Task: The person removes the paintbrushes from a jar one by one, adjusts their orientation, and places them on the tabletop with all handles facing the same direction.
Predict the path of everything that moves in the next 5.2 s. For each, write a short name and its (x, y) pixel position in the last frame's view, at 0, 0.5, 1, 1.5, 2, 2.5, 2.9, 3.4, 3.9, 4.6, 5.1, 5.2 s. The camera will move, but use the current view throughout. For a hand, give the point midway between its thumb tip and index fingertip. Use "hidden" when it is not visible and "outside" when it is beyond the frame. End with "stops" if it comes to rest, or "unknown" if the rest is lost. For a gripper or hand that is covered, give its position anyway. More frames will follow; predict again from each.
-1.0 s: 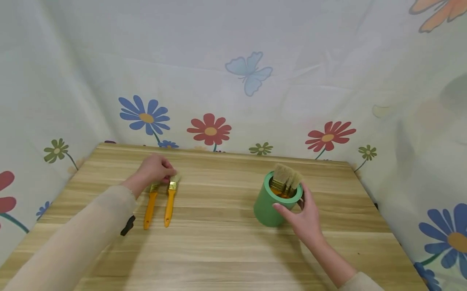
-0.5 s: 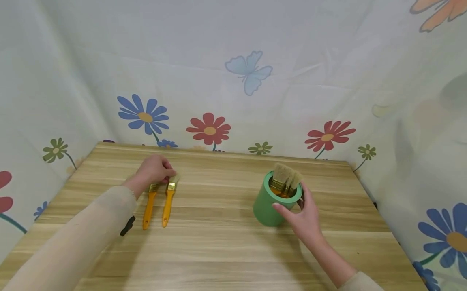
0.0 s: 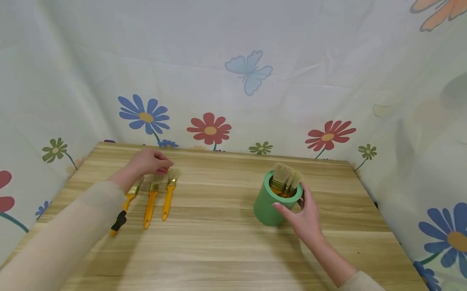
left hand: (169, 164) (169, 165) (173, 164) (173, 166) (193, 153) (228, 156) (252, 159) (270, 162) (275, 166) (276, 169) (277, 164) (278, 163)

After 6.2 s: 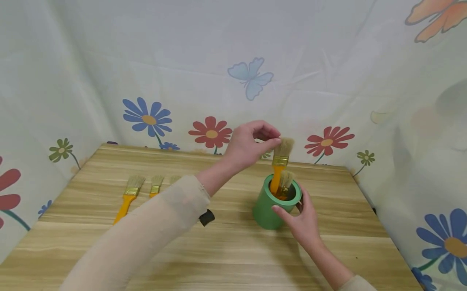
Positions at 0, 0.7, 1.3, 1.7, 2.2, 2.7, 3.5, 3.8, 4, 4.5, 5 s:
medium-width orange-handled paintbrush: (279, 167) (263, 147) (229, 146) (210, 158) (197, 182) (189, 196) (188, 200) stops
left hand: (274, 139) (250, 115) (214, 115) (197, 125) (190, 148) (186, 161) (187, 168) stops

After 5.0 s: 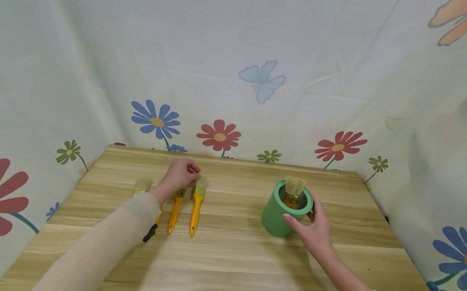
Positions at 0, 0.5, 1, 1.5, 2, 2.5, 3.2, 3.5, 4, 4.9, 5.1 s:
medium-width orange-handled paintbrush: (197, 205) (198, 207) (213, 193) stops
left hand: (196, 173) (196, 174) (201, 166) (229, 167) (255, 172) (271, 175) (278, 177) (281, 178) (286, 180) (289, 180) (288, 176)

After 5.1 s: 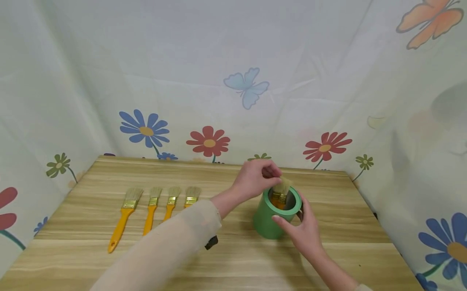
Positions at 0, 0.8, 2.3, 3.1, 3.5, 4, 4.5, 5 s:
slim orange-handled paintbrush: (277, 200) (274, 183) (220, 195) (208, 214) stops
left hand: (275, 178) (269, 156) (214, 160) (205, 179) (207, 183) (206, 184) (206, 183) (205, 179)

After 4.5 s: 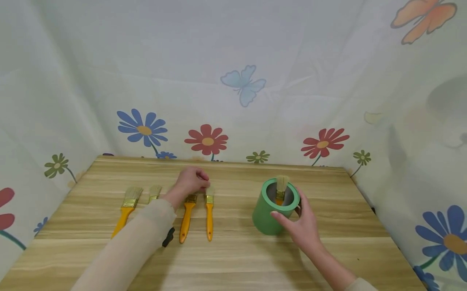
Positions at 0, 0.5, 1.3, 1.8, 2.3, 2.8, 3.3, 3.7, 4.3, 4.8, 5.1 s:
slim orange-handled paintbrush: (279, 202) (279, 202) (279, 202) (279, 202) (279, 202) (279, 202) (280, 202) (282, 200) (285, 191) (279, 173) (269, 162)
left hand: (205, 182) (204, 178) (238, 167) (261, 170) (273, 175) (277, 178) (280, 180) (283, 179) (282, 167) (268, 146) (255, 134)

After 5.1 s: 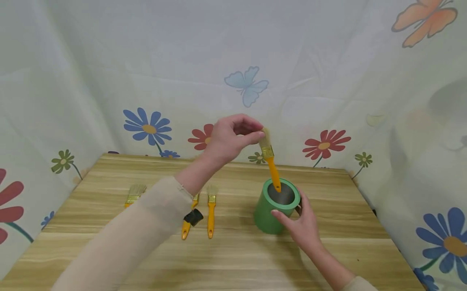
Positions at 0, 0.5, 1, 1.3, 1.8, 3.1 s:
slim orange-handled paintbrush: (271, 160) (250, 164) (235, 186) (232, 195) (230, 206) hidden
left hand: (258, 133) (240, 136) (231, 157) (230, 166) (228, 175) unknown

